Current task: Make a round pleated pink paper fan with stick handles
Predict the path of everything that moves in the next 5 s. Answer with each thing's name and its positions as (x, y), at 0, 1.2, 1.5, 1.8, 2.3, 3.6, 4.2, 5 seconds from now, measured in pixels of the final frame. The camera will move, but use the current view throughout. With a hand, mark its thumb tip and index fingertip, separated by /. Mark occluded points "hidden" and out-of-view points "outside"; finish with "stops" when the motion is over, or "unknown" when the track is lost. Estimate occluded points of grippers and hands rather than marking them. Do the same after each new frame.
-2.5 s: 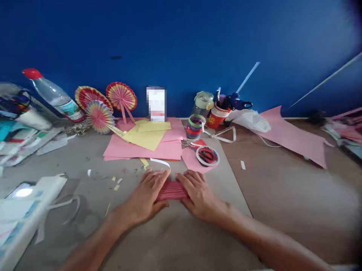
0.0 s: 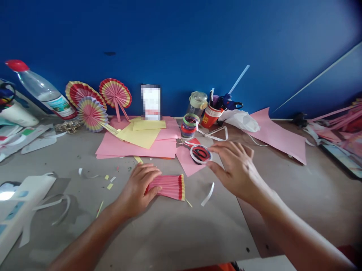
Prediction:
pleated pink paper with red and yellow edges: (165, 186) (164, 187) (164, 189) (164, 188) (166, 189) (164, 182) (164, 182) (165, 151)
left hand: (158, 186)/(162, 175) (161, 190)/(163, 188) (162, 188)/(160, 192) (162, 187)/(160, 194) (154, 184)/(158, 190) (153, 180)/(155, 184) (153, 181)/(156, 184) (165, 153)/(165, 155)
right hand: (207, 162)/(204, 154) (169, 188)/(172, 190) (168, 188)/(172, 191) (167, 189)/(171, 192) (198, 138)/(192, 136) (180, 114)/(187, 116) (179, 122)/(177, 122) (200, 96)/(196, 99)

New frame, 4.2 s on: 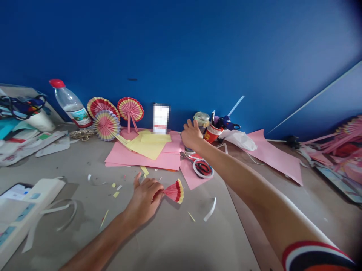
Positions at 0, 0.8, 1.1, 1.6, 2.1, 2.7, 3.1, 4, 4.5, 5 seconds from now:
pleated pink paper with red and yellow edges: (170, 192) (175, 162) (185, 141) (176, 159) (172, 165) (175, 167) (176, 162) (178, 172) (186, 169) (172, 162)
left hand: (159, 191)/(162, 194) (175, 164)/(174, 165) (190, 139)/(189, 142) (181, 159)/(181, 157) (176, 163)/(177, 161) (180, 167)/(176, 169) (172, 165)/(171, 165) (168, 173)/(173, 178) (184, 174)/(181, 175) (176, 165)/(173, 165)
right hand: (184, 137)/(182, 136) (205, 116)/(202, 118) (203, 127)/(200, 129) (200, 151)/(198, 154) (194, 158)/(192, 161) (190, 165)/(189, 169) (189, 170)/(189, 174) (188, 175)/(189, 180) (194, 164)/(190, 170) (194, 166)/(192, 174)

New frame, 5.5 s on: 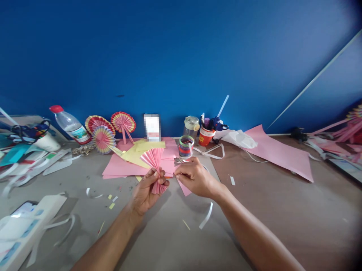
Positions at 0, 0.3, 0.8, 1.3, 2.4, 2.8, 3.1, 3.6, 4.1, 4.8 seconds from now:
pleated pink paper with red and yellow edges: (157, 170) (157, 171) (157, 171) (161, 174) (160, 182) (158, 181) (156, 181) (156, 185) (162, 179) (161, 178)
left hand: (160, 173)/(158, 170) (161, 173)/(158, 171) (162, 174)/(160, 173) (163, 173)/(161, 173) (155, 167)/(153, 168) (151, 166)/(149, 166) (153, 166)/(151, 167) (156, 166)/(155, 167) (163, 172)/(161, 171) (161, 169)/(159, 171)
right hand: (181, 173)/(178, 181) (181, 169)/(175, 163) (161, 190)/(166, 189) (171, 189)/(167, 193) (172, 196)/(171, 202) (171, 196)/(166, 199) (167, 197)/(153, 195) (162, 202)/(154, 204) (164, 179)/(160, 185) (169, 174)/(165, 178)

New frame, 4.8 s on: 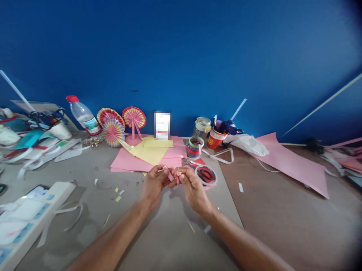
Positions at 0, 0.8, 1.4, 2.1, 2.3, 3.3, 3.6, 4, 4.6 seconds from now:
pleated pink paper with red and yellow edges: (171, 177) (174, 182) (170, 188) (171, 182) (169, 177) (172, 177) stops
right hand: (180, 174)/(175, 177) (176, 175)/(171, 182) (175, 190)/(164, 189) (172, 188)/(167, 189) (175, 182)/(173, 186) (174, 179)/(171, 182) (174, 178)/(173, 183) (176, 176)/(175, 182) (175, 176)/(173, 179)

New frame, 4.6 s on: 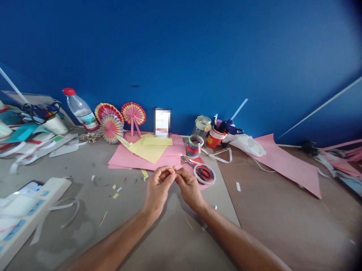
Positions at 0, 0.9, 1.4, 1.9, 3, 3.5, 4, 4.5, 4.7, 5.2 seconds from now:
pleated pink paper with red and yellow edges: (173, 172) (171, 173) (169, 172) (168, 171) (172, 172) (172, 173) (172, 172) (172, 171) (173, 171) (168, 166)
left hand: (175, 174)/(173, 169) (172, 169)/(171, 169) (168, 166)/(167, 166) (166, 164)/(164, 163) (167, 168)/(167, 163) (167, 170)/(167, 164) (168, 170)/(169, 166) (171, 170)/(170, 167) (173, 171)/(172, 167) (163, 163)/(162, 161)
right hand: (174, 174)/(172, 177) (173, 175)/(171, 176) (173, 175)/(178, 167) (171, 175)/(172, 176) (175, 177)/(176, 180) (171, 180)/(172, 175) (174, 175)/(171, 179) (172, 175)/(173, 175) (174, 174)/(175, 179) (178, 175)/(172, 170)

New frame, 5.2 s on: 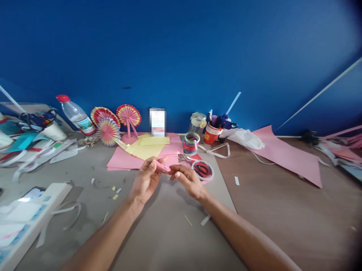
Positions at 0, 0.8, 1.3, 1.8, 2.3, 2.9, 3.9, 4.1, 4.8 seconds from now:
left hand: (158, 163)/(157, 160) (164, 167)/(166, 160) (163, 166)/(166, 162) (164, 167)/(167, 159) (161, 165)/(168, 159) (165, 166)/(167, 163) stops
right hand: (174, 173)/(168, 169) (172, 170)/(171, 175) (173, 171)/(172, 176) (176, 169)/(176, 174) (176, 169)/(176, 172) (175, 169)/(175, 169) (175, 169)/(176, 172) (174, 171)/(175, 173) (173, 171)/(173, 174)

